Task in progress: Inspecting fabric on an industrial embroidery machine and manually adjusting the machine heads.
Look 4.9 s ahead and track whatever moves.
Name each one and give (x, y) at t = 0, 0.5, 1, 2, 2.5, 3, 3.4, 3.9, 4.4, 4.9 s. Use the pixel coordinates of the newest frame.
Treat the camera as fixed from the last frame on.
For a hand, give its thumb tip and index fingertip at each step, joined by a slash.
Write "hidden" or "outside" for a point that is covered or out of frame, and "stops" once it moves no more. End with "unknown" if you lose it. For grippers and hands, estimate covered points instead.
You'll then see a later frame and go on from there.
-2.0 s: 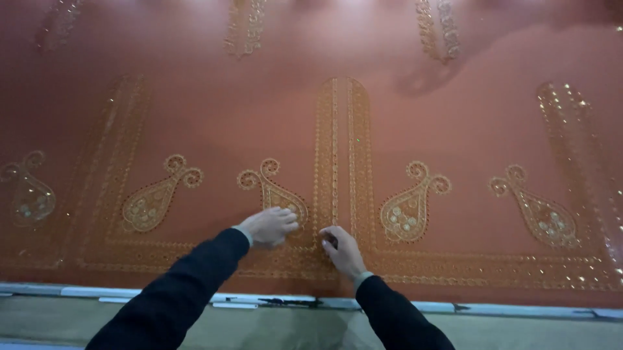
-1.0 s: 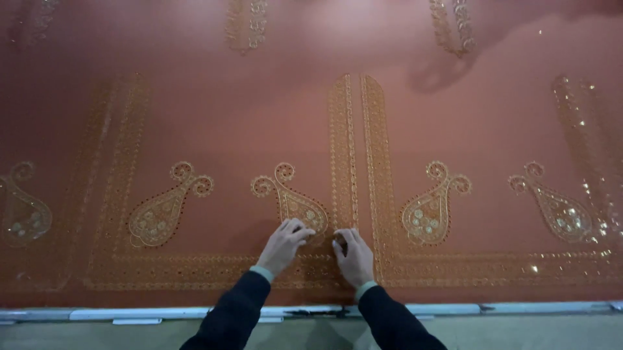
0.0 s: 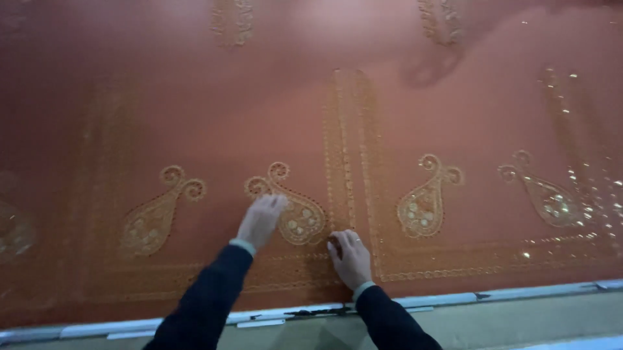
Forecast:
left hand: (279, 214)/(287, 208) (364, 240)/(370, 231) (402, 229)/(399, 231) (407, 225)/(404, 217) (415, 213)/(415, 222) (401, 225)/(396, 216) (402, 219)/(406, 217) (386, 222)/(385, 216) (394, 227)/(394, 226) (402, 225)/(392, 220)
right hand: (331, 246)/(335, 241) (373, 235)/(368, 228) (425, 228)/(421, 219) (430, 229)/(425, 219) stops

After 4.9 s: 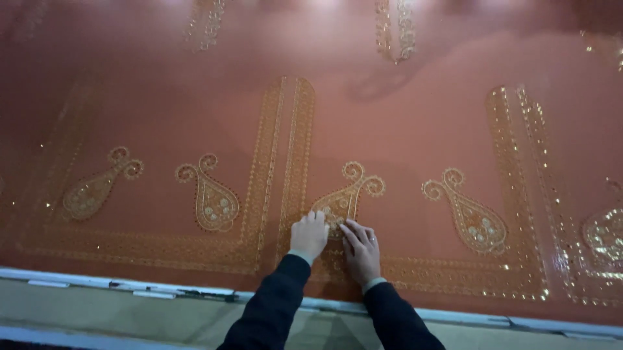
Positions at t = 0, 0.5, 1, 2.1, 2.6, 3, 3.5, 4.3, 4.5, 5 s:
left hand: (329, 225)/(321, 219) (311, 236)/(308, 243) (324, 224)/(320, 224) (368, 234)/(363, 237) (457, 218)/(460, 218) (464, 220)/(459, 223) (463, 226)/(463, 222) (470, 225)/(467, 225) (459, 230)/(465, 221) (467, 222)/(468, 224)
right hand: (346, 234)/(342, 223) (345, 234)/(341, 225) (345, 237)/(343, 224) (395, 236)/(390, 229) (472, 238)/(469, 230) (479, 238)/(481, 233) (479, 237)/(482, 232) (489, 241)/(491, 234) (492, 242)/(494, 234) (494, 238)/(497, 235)

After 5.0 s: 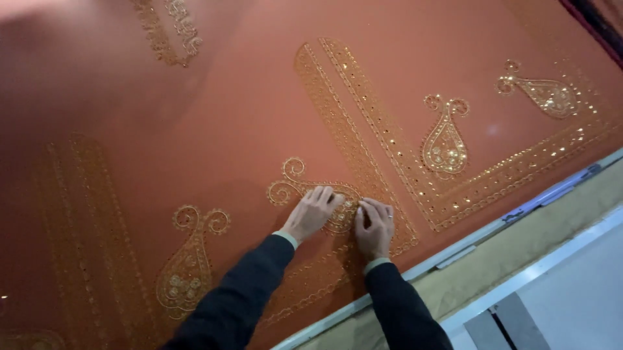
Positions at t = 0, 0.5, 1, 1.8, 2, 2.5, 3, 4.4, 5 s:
left hand: (335, 203)/(335, 205) (334, 206)/(335, 203) (330, 211)/(330, 206) (333, 213)/(327, 207) (342, 207)/(338, 208) (334, 207)/(340, 208) (311, 200)/(307, 194) (351, 212)/(348, 213) (354, 215)/(352, 213)
right hand: (361, 208)/(362, 204) (362, 210)/(363, 205) (358, 221)/(360, 210) (356, 225)/(357, 215) (358, 223)/(359, 214) (358, 225)/(357, 216) (365, 225)/(362, 217) (371, 215)/(365, 207) (371, 215)/(365, 208)

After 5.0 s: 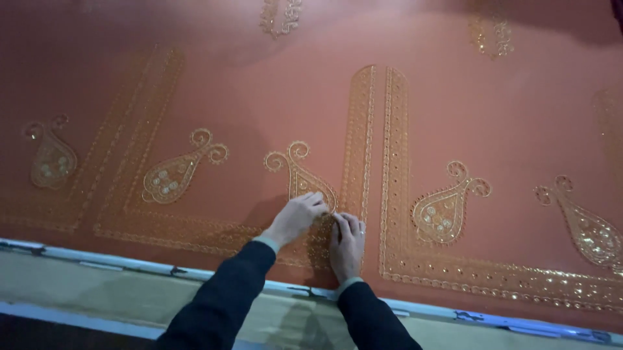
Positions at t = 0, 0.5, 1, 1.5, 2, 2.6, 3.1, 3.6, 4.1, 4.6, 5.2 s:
left hand: (323, 217)/(322, 214) (323, 216)/(327, 210) (325, 219)/(324, 210) (321, 214)/(325, 209) (305, 217)/(305, 216) (346, 246)/(340, 227) (405, 270)/(405, 267) (407, 274)/(406, 271) (406, 273)/(405, 271) (415, 240)/(416, 226) (409, 195)/(416, 188)
right hand: (336, 225)/(335, 216) (340, 226)/(337, 216) (339, 224)/(339, 216) (350, 221)/(351, 209) (350, 223)/(349, 210) (363, 234)/(354, 220) (434, 227)/(423, 221) (427, 230)/(422, 224) (420, 230)/(423, 223) (450, 221)/(449, 227) (444, 222)/(447, 232)

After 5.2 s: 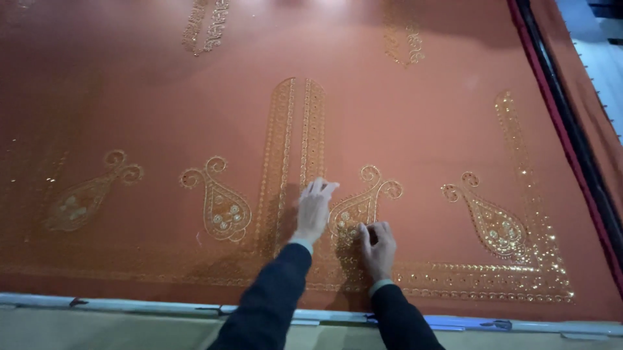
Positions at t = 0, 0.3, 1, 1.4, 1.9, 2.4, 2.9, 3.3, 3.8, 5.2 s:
left hand: (331, 200)/(336, 193) (336, 194)/(335, 192) (337, 228)/(340, 213) (349, 227)/(347, 225) (318, 268)/(316, 264) (203, 286)/(170, 255) outside outside outside outside
right hand: (360, 224)/(365, 233) (359, 225)/(364, 233) (365, 223)/(367, 234) (385, 225)/(376, 227) (365, 225)/(365, 223) (214, 274)/(225, 240) outside outside outside outside

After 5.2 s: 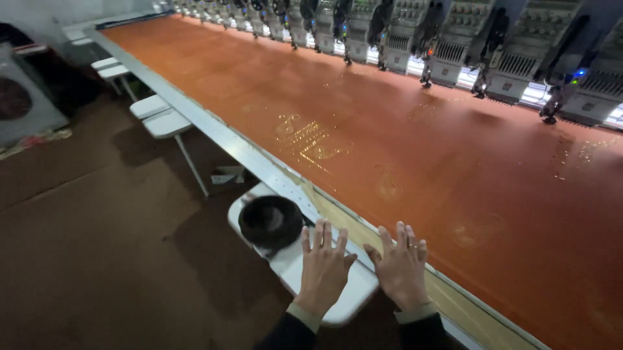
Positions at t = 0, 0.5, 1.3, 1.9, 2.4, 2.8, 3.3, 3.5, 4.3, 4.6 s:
round black cap: (271, 222) (271, 222) (271, 222) (271, 222) (269, 225) (300, 248) (367, 304) (387, 318) (393, 319) (393, 319)
small orange-handled cutter: hidden (286, 234) (286, 234) (286, 234) (288, 230) (300, 255) (355, 301) (365, 310) hidden hidden
left hand: (357, 256)/(346, 229) (319, 214)/(320, 193) (279, 204)/(284, 179) (244, 210)/(250, 186) (244, 235)/(252, 210) (251, 235)/(261, 213) (270, 243)/(280, 221) (281, 242)/(291, 219) (297, 185)/(301, 163) (305, 157)/(310, 138)
right hand: (368, 246)/(382, 229) (323, 241)/(337, 226) (283, 224)/(297, 214) (257, 235)/(270, 219) (281, 246)/(287, 226) (299, 263)/(300, 253) (354, 311)/(357, 299) (367, 322)/(370, 310) (306, 183)/(327, 176) (317, 167)/(332, 156)

